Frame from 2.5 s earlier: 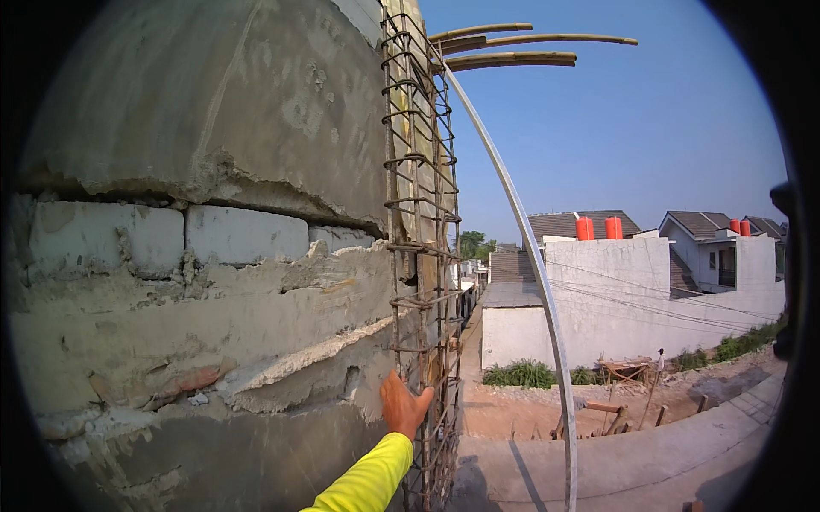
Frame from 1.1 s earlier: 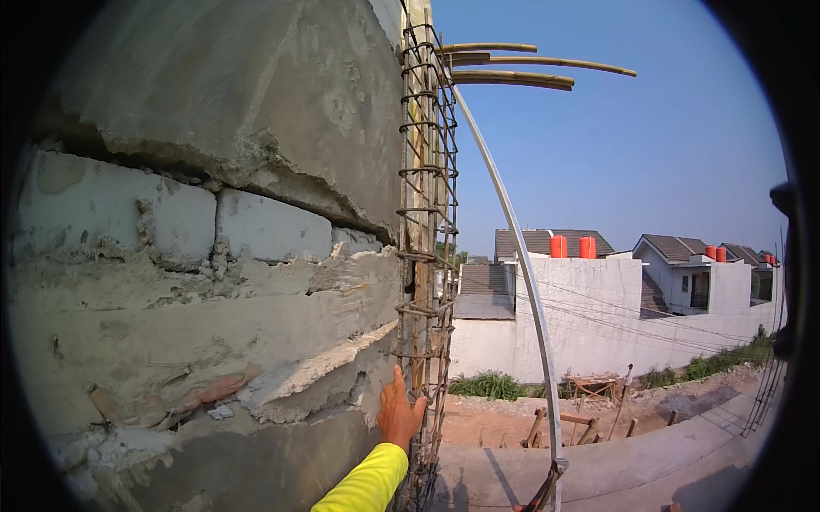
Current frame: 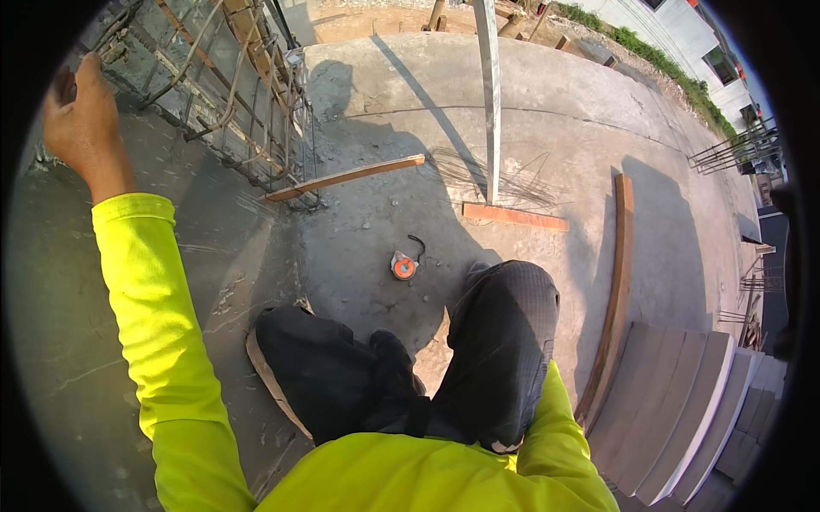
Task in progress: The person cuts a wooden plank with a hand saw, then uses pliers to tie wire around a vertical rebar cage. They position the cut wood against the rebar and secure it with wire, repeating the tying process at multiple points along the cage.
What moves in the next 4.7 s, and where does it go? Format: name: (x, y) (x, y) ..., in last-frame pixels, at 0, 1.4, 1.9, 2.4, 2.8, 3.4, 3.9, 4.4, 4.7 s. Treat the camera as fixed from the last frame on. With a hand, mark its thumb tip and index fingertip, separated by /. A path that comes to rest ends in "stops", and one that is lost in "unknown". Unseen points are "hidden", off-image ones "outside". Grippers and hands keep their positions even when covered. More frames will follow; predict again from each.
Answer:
short flat plywood strip: (515, 216) (509, 252) (507, 256) (508, 255) (507, 255) (518, 259) (418, 266) (394, 258) (380, 251)
thin strand of tie wire: hidden (446, 203) (458, 211) (460, 207) (452, 201) (341, 193) (407, 176) (327, 195) hidden
right hand: (533, 325)/(528, 327) (505, 247)/(505, 237) (495, 248)/(497, 227) (480, 243)/(479, 222) (480, 246)/(479, 227) (497, 251)/(500, 235) (448, 263)/(430, 240) (513, 333)/(527, 317) (504, 247)/(514, 228)

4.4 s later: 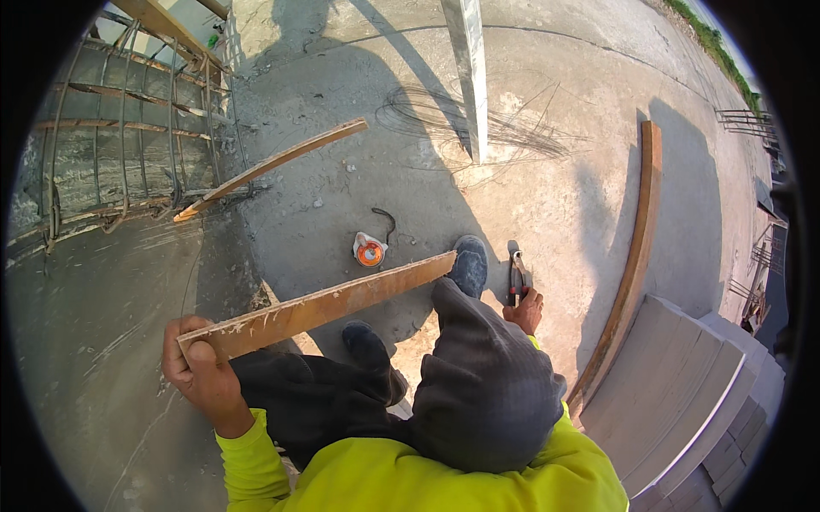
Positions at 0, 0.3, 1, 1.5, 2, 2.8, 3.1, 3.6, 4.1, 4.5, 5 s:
short flat plywood strip: (327, 305) (295, 315) (160, 331) (236, 358) (183, 361) hidden hidden hidden hidden hidden hidden
metal pliers with dark handles: (516, 275) (516, 275) (514, 256) (513, 250) (481, 222) hidden hidden hidden hidden hidden hidden
left hand: (191, 337)/(204, 335) (167, 349)/(182, 339) (145, 400)/(129, 364) (124, 382)/(157, 353) (112, 388)/(146, 344) unknown
right hand: (511, 307)/(528, 288) (498, 231)/(514, 200) (343, 309)/(269, 245) (503, 287)/(528, 264) (502, 232)/(508, 213) unknown

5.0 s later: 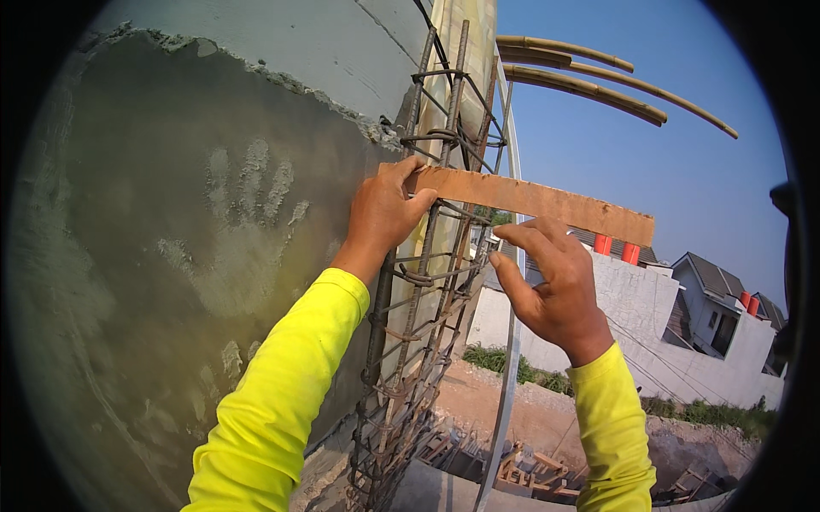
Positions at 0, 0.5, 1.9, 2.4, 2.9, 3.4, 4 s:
short flat plywood strip: (525, 197) (520, 197) (530, 199) (524, 197) (519, 140) (517, 128) (533, 125)
thin strand of tie wire: (455, 220) (433, 240) (413, 256) (533, 140) (542, 106) (528, 103) (470, 146)
left hand: (430, 193)/(420, 165) (433, 191)/(422, 162) (422, 174)/(421, 162) (426, 188)/(420, 164) (443, 157)/(439, 119) (455, 121)/(456, 102) (414, 77)/(440, 82)
right hand: (499, 260)/(500, 226) (427, 262)/(434, 251) (397, 324)/(390, 300) (565, 250)/(580, 200) (598, 187)/(599, 151) (560, 144)/(567, 113) (488, 157)/(485, 160)

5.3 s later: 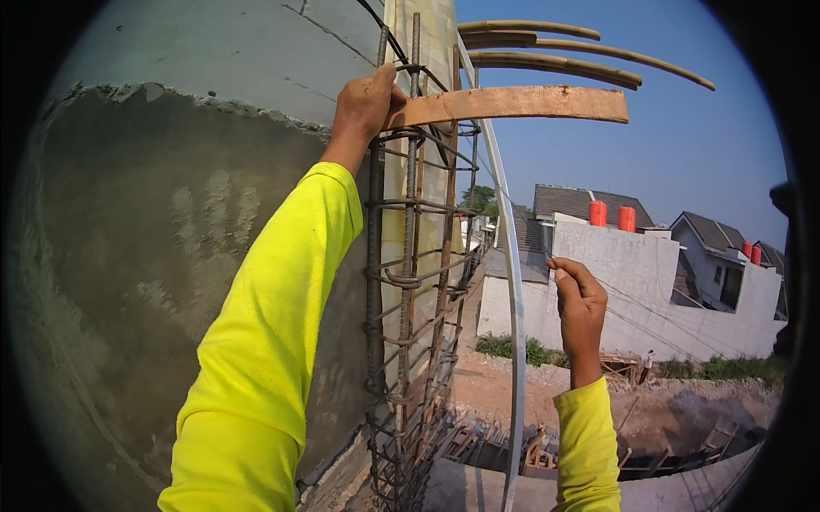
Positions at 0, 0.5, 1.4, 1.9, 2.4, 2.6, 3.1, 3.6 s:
thin strand of tie wire: (493, 192) (497, 185) (428, 67) (424, 123) (428, 107) (420, 130) (451, 106) (418, 121)
left hand: (397, 75)/(397, 99) (393, 101)/(404, 96) (418, 114)/(427, 116) (408, 105)/(417, 110) (407, 104)/(416, 103) (404, 105)/(412, 104) (410, 119)/(413, 116) (406, 112)/(415, 106)
right hand: (556, 273)/(547, 266) (555, 268)/(548, 255) (446, 65)/(447, 63) (424, 142)/(426, 136) (441, 128)/(439, 122) (446, 159)/(438, 151) (463, 130)/(451, 130) (422, 154)/(427, 137)

